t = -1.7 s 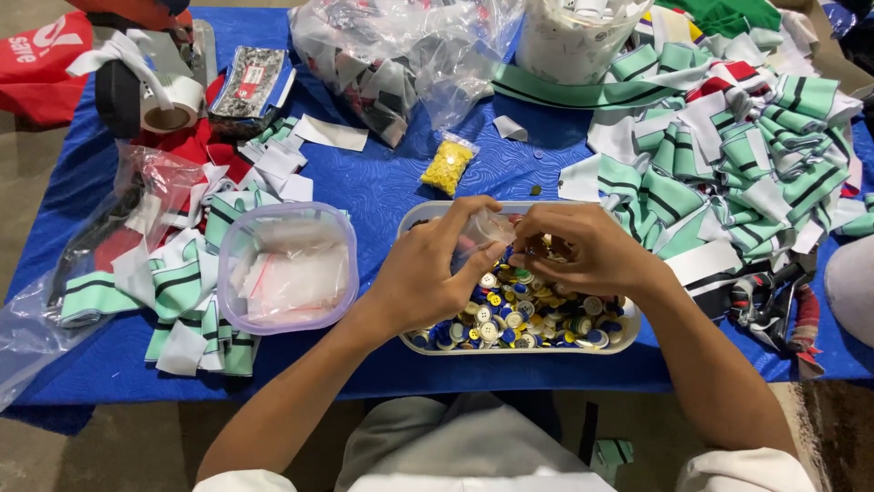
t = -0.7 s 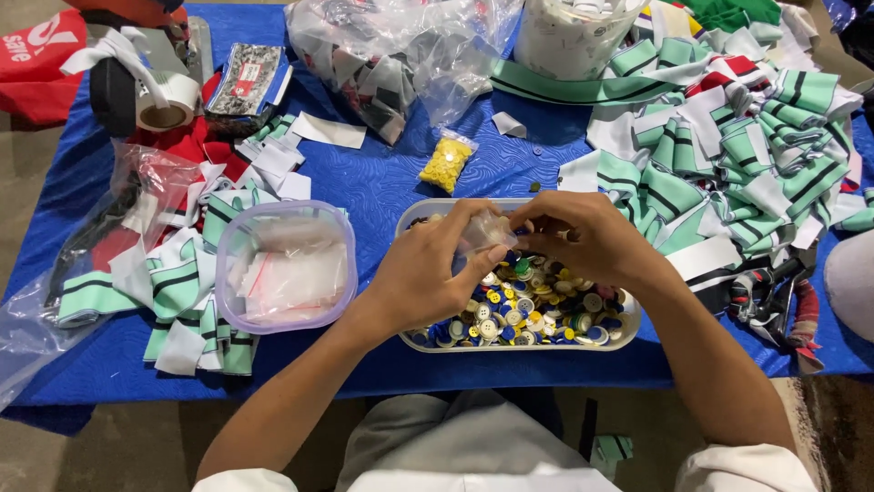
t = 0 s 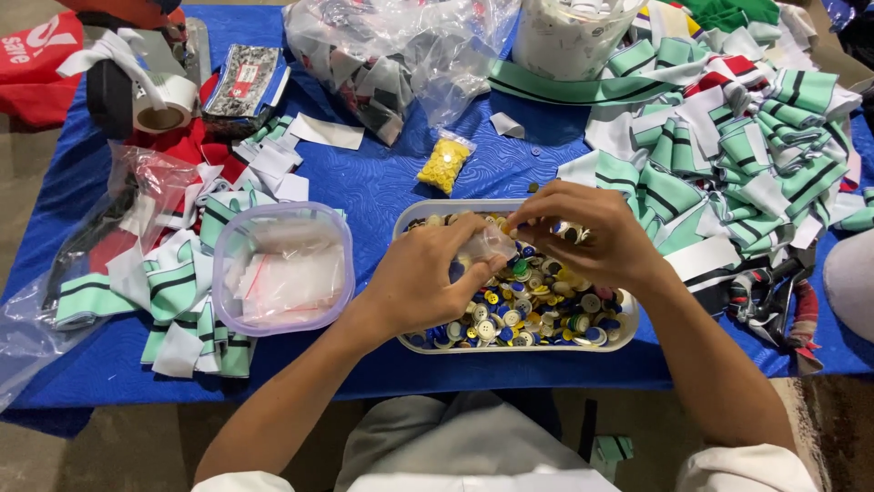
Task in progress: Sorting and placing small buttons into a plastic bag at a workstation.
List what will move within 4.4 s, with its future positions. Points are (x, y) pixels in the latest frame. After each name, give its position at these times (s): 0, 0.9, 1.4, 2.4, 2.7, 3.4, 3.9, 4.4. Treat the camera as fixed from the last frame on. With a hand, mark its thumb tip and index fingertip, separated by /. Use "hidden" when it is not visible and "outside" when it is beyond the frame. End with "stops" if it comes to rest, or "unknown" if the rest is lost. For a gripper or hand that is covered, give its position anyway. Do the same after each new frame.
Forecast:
small clear zip bag: (486, 245) (490, 229) (492, 243) (481, 231) (483, 234) (481, 230) (496, 265) (488, 244)
left hand: (497, 264)/(493, 238) (497, 268)/(503, 193) (490, 262)/(503, 181) (497, 264)/(492, 181) (501, 259)/(504, 195) (490, 246)/(496, 205) (502, 280)/(512, 235) (505, 256)/(506, 230)
right hand: (521, 235)/(508, 223) (498, 267)/(493, 250) (519, 266)/(501, 250) (532, 231)/(513, 216) (527, 245)/(506, 234) (527, 232)/(513, 224) (526, 252)/(509, 247) (522, 231)/(514, 226)

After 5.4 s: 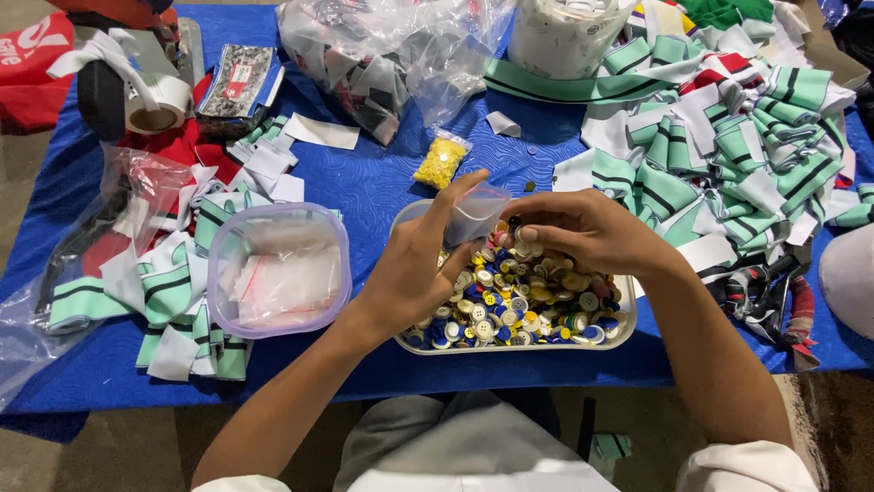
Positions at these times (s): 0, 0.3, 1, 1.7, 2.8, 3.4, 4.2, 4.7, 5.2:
small clear zip bag: (477, 216) (474, 222) (482, 241) (490, 278) (481, 238) (470, 231) (492, 228) (501, 253) (494, 237)
left hand: (480, 248)/(485, 172) (487, 259)/(489, 181) (502, 259)/(496, 231) (512, 299)/(510, 265) (494, 266)/(499, 217) (492, 272)/(496, 220) (502, 254)/(499, 215) (501, 267)/(509, 237) (505, 262)/(506, 226)
right hand: (525, 230)/(499, 211) (528, 233)/(500, 217) (521, 250)/(509, 251) (521, 265)/(507, 260) (514, 278)/(494, 259) (515, 271)/(503, 260) (527, 237)/(505, 226) (526, 243)/(494, 220) (538, 227)/(522, 207)

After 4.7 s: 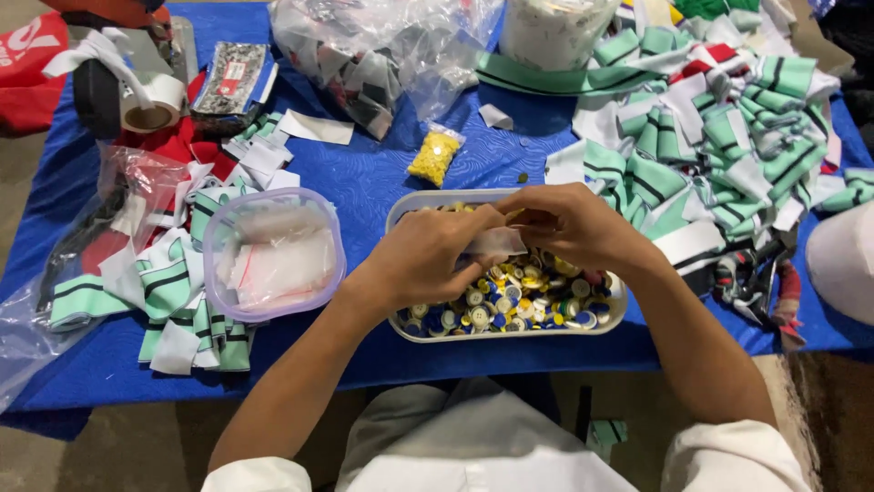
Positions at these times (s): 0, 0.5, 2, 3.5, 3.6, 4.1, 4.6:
small clear zip bag: (494, 243) (487, 228) (476, 208) (466, 199) (467, 200) (477, 225) (481, 224)
left hand: (494, 257)/(502, 227) (498, 252)/(499, 217) (481, 235)/(492, 189) (485, 219)/(478, 180) (485, 219)/(480, 180) (495, 242)/(481, 209) (501, 243)/(491, 209)
right hand: (519, 235)/(487, 212) (530, 217)/(514, 198) (495, 280)/(482, 257) (505, 247)/(477, 243) (505, 243)/(483, 237) (514, 216)/(494, 204) (520, 211)/(509, 200)

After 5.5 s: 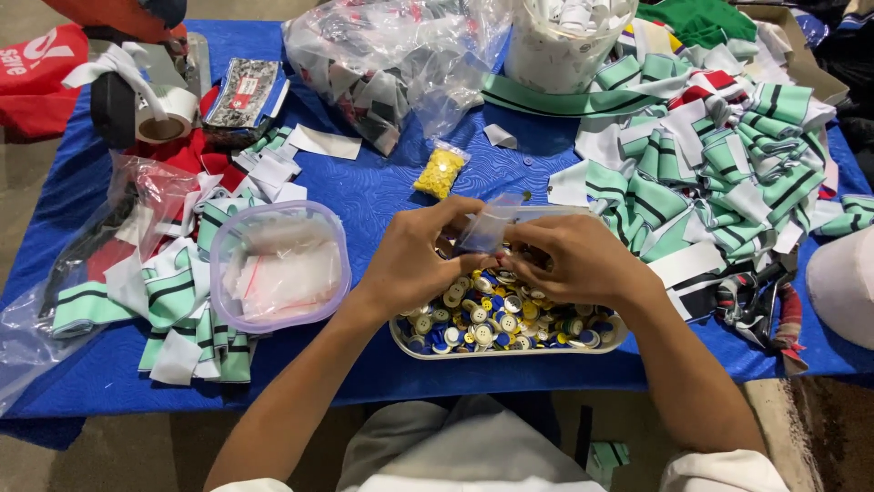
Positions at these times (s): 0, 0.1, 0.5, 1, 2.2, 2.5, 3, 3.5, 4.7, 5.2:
small clear zip bag: (488, 227) (489, 224) (492, 230) (490, 227) (478, 200) (486, 206) (488, 205) (477, 209) (479, 231) (483, 242)
left hand: (490, 259)/(494, 207) (487, 255)/(495, 212) (486, 251)/(502, 212) (495, 253)/(498, 216) (485, 231)/(481, 178) (487, 235)/(488, 189) (493, 236)/(485, 197) (474, 226)/(482, 195) (496, 242)/(482, 217) (506, 260)/(492, 229)
right hand: (508, 261)/(502, 251) (513, 271)/(505, 255) (511, 272)/(506, 259) (516, 249)/(499, 235) (496, 334)/(461, 288) (502, 290)/(481, 284) (511, 254)/(483, 241) (515, 248)/(495, 238) (518, 230)/(495, 226) (525, 223)/(509, 215)

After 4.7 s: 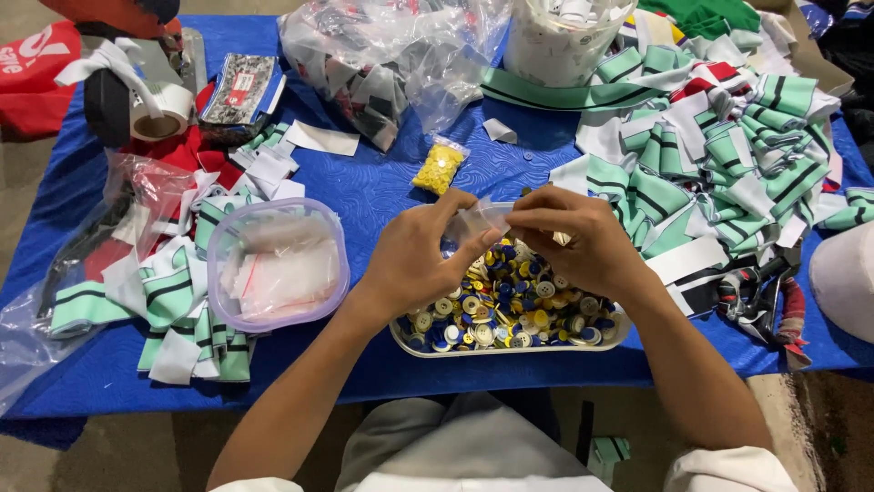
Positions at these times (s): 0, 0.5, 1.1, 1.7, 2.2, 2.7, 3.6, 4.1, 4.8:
small clear zip bag: (478, 227) (483, 239) (480, 223) (488, 212) (484, 212) (480, 212) (485, 220) (483, 226) (484, 233)
left hand: (495, 239)/(481, 212) (505, 257)/(492, 225) (485, 250)/(492, 197) (492, 243)/(496, 196) (494, 248)/(492, 204) (490, 249)/(485, 209) (489, 247)/(492, 205) (481, 241)/(494, 200) (498, 244)/(497, 209)
right hand: (517, 226)/(495, 222) (525, 219)/(509, 211) (493, 311)/(479, 274) (513, 244)/(491, 234) (525, 238)/(500, 221) (522, 239)/(498, 222) (519, 236)/(503, 218) (519, 231)/(507, 222) (527, 224)/(515, 205)

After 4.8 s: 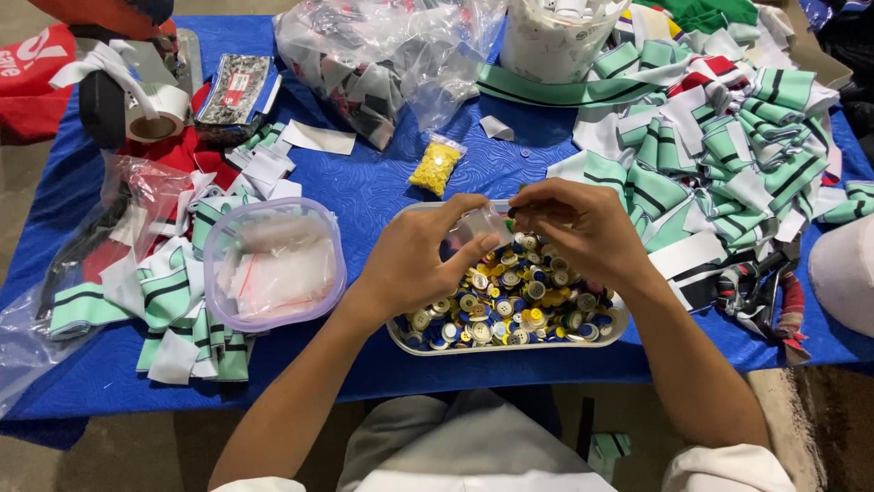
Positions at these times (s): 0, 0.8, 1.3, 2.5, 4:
small clear zip bag: (479, 231) (480, 232) (482, 242) (478, 230) (470, 202)
left hand: (493, 242)/(492, 207) (493, 240)/(489, 207) (497, 254)/(499, 215) (495, 247)/(490, 205) (475, 230)/(479, 181)
right hand: (523, 222)/(511, 202) (517, 236)/(494, 225) (519, 228)/(509, 201) (557, 332)/(511, 317) (510, 243)/(490, 230)

